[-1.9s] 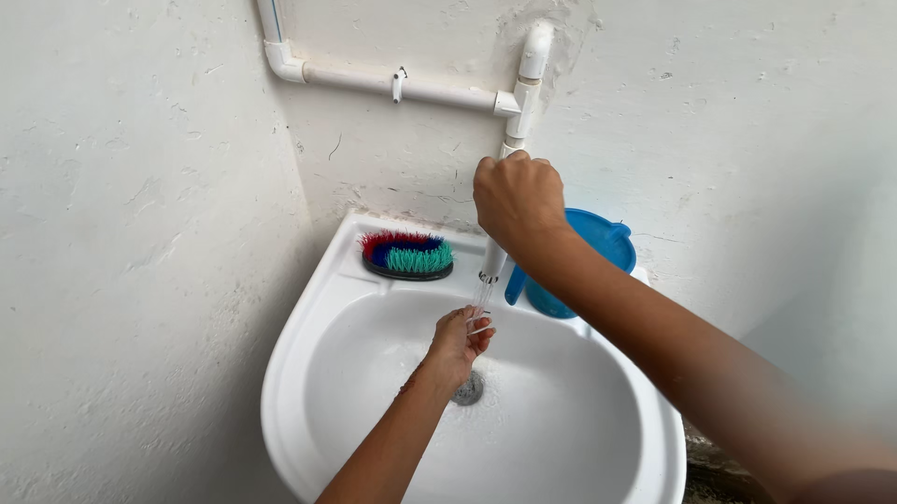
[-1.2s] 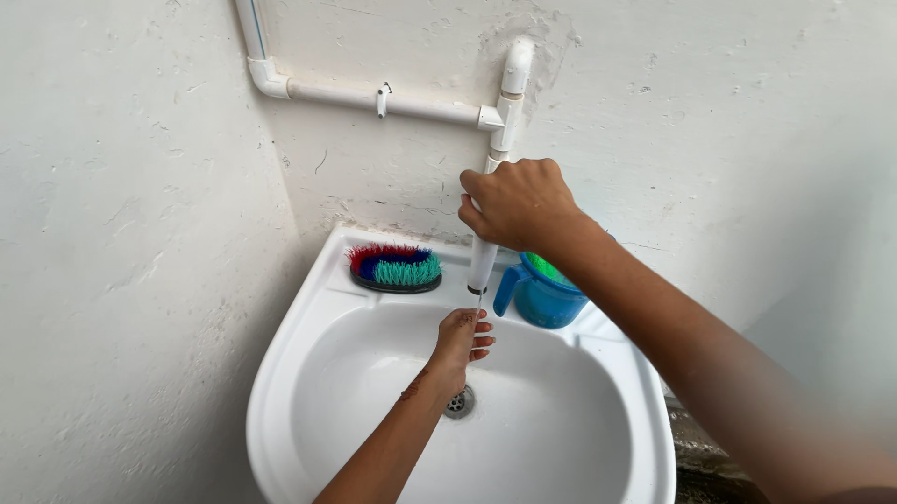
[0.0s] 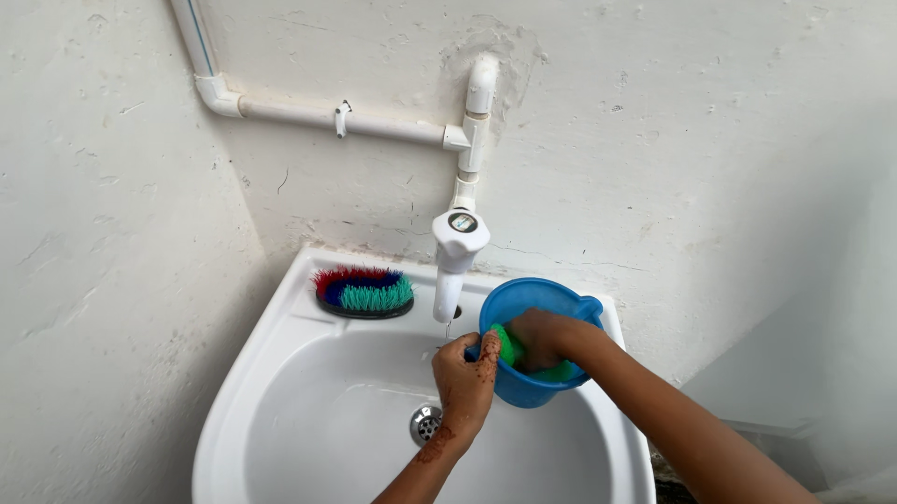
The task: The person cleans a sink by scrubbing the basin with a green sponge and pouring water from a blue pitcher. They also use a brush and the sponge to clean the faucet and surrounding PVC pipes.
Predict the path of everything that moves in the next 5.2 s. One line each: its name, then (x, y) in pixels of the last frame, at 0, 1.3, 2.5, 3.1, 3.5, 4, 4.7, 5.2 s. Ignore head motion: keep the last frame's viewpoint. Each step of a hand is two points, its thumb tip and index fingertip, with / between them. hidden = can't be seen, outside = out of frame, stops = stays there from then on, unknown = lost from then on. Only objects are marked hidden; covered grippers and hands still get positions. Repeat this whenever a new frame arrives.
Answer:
blue plastic pitcher: (537, 340) (469, 482) (456, 495) (425, 461) (427, 457) (415, 430) (373, 413) (386, 419)
green mesh sponge: (521, 353) (492, 444) (503, 430) (538, 343) (523, 335) (559, 332) (548, 338) (474, 333)
left hand: (496, 331)/(492, 368) (463, 414)/(453, 435) (452, 401)/(433, 441) (402, 367)/(406, 416) (409, 363)/(411, 413) (376, 391)/(384, 425) (316, 404)/(321, 416) (319, 418)/(324, 430)
right hand: (522, 372)/(519, 345) (488, 471)/(462, 429) (471, 422)/(475, 395) (531, 324)/(511, 300) (540, 356)/(487, 321) (543, 347)/(523, 305) (516, 327)/(513, 305) (448, 331)/(443, 310)

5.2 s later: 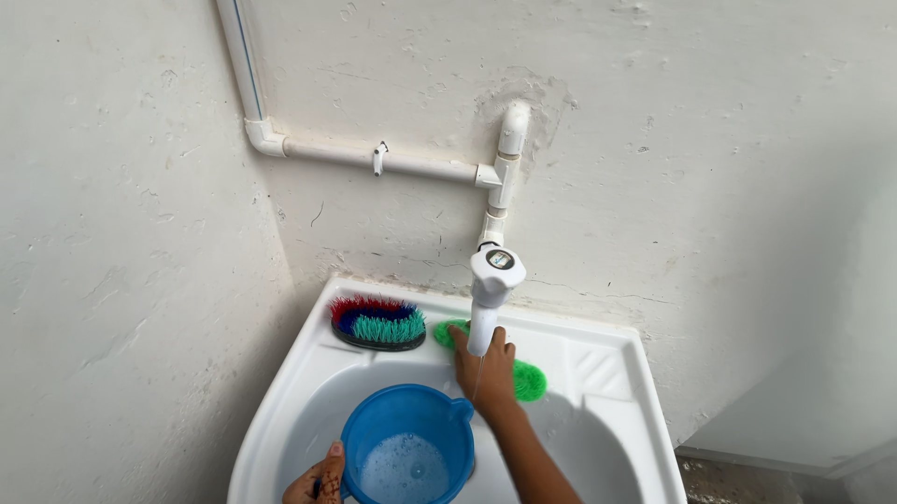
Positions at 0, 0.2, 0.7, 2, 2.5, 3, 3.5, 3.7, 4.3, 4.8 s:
blue plastic pitcher: (406, 447) (400, 449) (379, 449) (397, 453) (396, 453) (401, 460) (395, 461) (394, 461) (474, 444) (607, 337)
green mesh sponge: (491, 358) (573, 380) (472, 353) (573, 356) (512, 336) (627, 394) (594, 375) (622, 399) (644, 468) outside
left hand: (334, 446)/(337, 458) (329, 447)/(332, 460) (320, 453)/(325, 465) (326, 456)/(343, 472) (325, 456)/(325, 463) (328, 461)/(336, 479) (323, 462)/(331, 476) (323, 461)/(332, 475) (412, 433)/(411, 458) (574, 321)/(564, 354)
right hand: (465, 357)/(459, 336) (545, 363)/(544, 339) (439, 349)/(431, 329) (550, 327)/(556, 311) (467, 325)/(463, 303) (593, 385)/(582, 364) (563, 374)/(549, 355) (611, 409)/(585, 392) (607, 474)/(580, 451) outside/(587, 492)

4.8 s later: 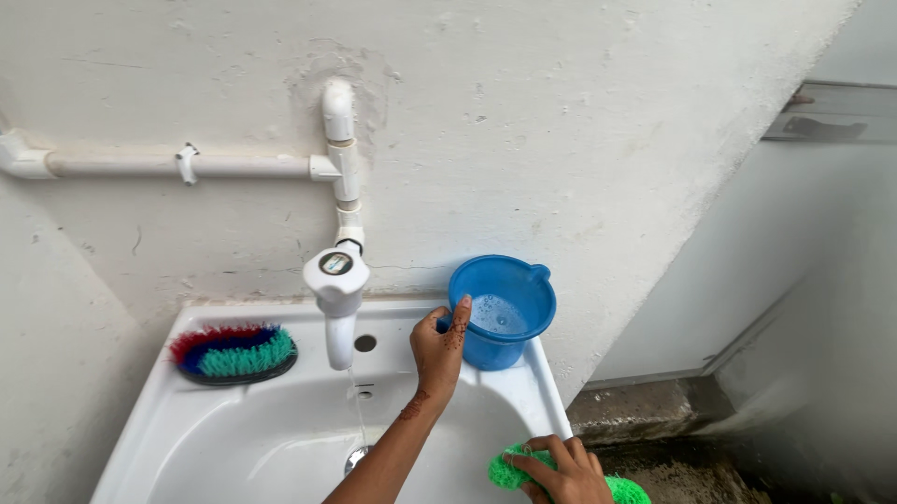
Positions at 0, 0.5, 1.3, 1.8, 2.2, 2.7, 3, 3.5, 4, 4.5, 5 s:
green mesh sponge: (554, 476) (578, 451) (549, 384) (585, 479) (588, 488) (553, 387) (563, 482) (545, 347) (527, 346) (526, 334) (562, 447)
left hand: (467, 298)/(463, 332) (436, 288)/(452, 311) outside outside (304, 496)/(293, 503) outside outside outside outside outside outside
right hand: (524, 488)/(507, 458) (536, 441)/(524, 405) (551, 387)/(537, 370) (584, 472)/(577, 448) (589, 486)/(576, 463) (557, 390)/(544, 372) (567, 476)/(562, 448) (549, 338)/(543, 319) (532, 334)/(524, 322) (529, 314)/(524, 301) (568, 448)/(554, 430)

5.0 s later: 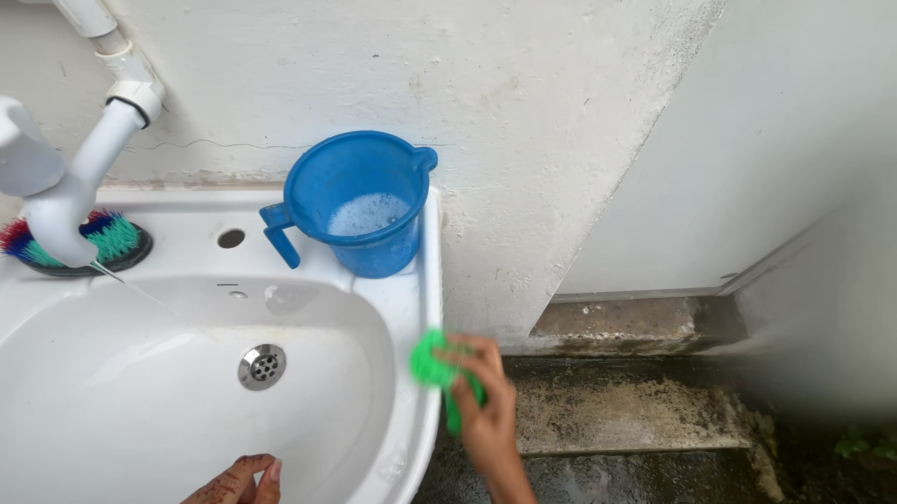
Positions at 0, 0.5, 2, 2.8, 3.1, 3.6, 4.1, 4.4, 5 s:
green mesh sponge: (444, 374) (435, 291) (463, 239) (288, 394) (194, 478) (168, 469) (162, 434) (43, 383) (16, 339)
left hand: (279, 454)/(267, 456) (278, 462)/(267, 461) (301, 467)/(291, 467) (227, 462)/(225, 462) (193, 397)/(190, 400) (132, 378)/(133, 368) (12, 337)/outside outside/(16, 314) outside/(2, 307)
right hand: (454, 375)/(436, 355) (457, 307)/(428, 292) (461, 235)/(459, 217) (418, 457)/(393, 449) (211, 479)/(200, 459) (107, 452)/(119, 427) (131, 438)/(133, 402) (34, 371)/(19, 339) (31, 339)/outside

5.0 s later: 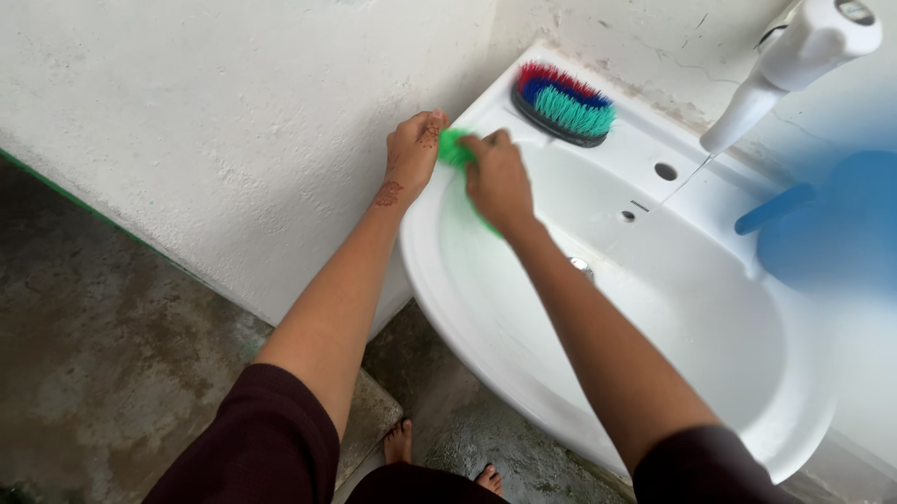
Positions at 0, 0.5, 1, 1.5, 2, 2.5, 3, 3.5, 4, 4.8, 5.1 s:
green mesh sponge: (462, 161) (443, 202) (431, 214) (436, 186) (428, 199) (430, 185) (421, 196) (417, 235) (433, 265) (409, 212) (407, 204)
left hand: (439, 109)/(448, 128) (414, 115)/(436, 130) (393, 98)/(435, 123) (392, 105)/(441, 127) (392, 108)/(444, 133) (395, 108)/(443, 134) (391, 104)/(439, 129) (396, 101)/(439, 131) (383, 113)/(412, 139) (391, 136)/(399, 145) (385, 139)/(396, 150)
right hand: (472, 167)/(461, 142) (449, 206)/(438, 173) (446, 238)/(429, 209) (463, 198)/(435, 173) (448, 217)/(419, 193) (451, 206)/(423, 181) (450, 214)/(420, 188) (445, 248)/(416, 224) (443, 258)/(405, 241) (412, 219)/(387, 218) (415, 203)/(388, 201)

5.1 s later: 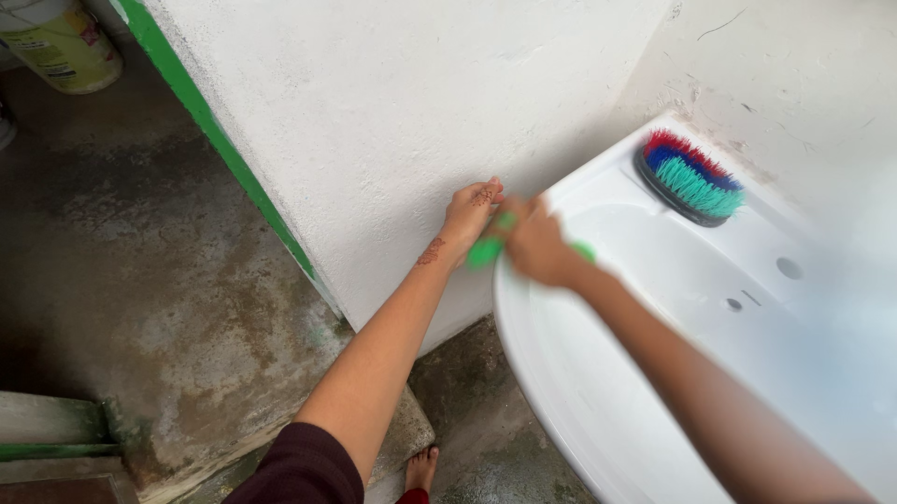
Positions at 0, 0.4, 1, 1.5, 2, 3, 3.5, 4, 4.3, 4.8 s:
green mesh sponge: (505, 245) (508, 301) (512, 281) (509, 276) (510, 278) (589, 188) (555, 230) (560, 277) (560, 276) (721, 329)
red, blue and teal scrub brush: (690, 178) (690, 178) (690, 178) (690, 178) (690, 178) (690, 178) (690, 178) (695, 189) (690, 202) (711, 189)
left hand: (497, 181)/(502, 192) (490, 173)/(499, 188) (468, 172)/(481, 186) (477, 162)/(490, 178) (492, 166)/(499, 179) (515, 154)/(522, 164) (563, 165)/(560, 155) (666, 240)/(736, 210) (649, 246)/(712, 203) (670, 236)/(712, 176)
right hand: (513, 246)/(487, 239) (484, 315)/(460, 309) (500, 282)/(469, 278) (500, 285)/(475, 267) (499, 283)/(474, 273) (582, 182)/(571, 161) (554, 248)/(549, 214) (547, 287)/(544, 280) (554, 294)/(546, 270) (713, 359)/(731, 326)

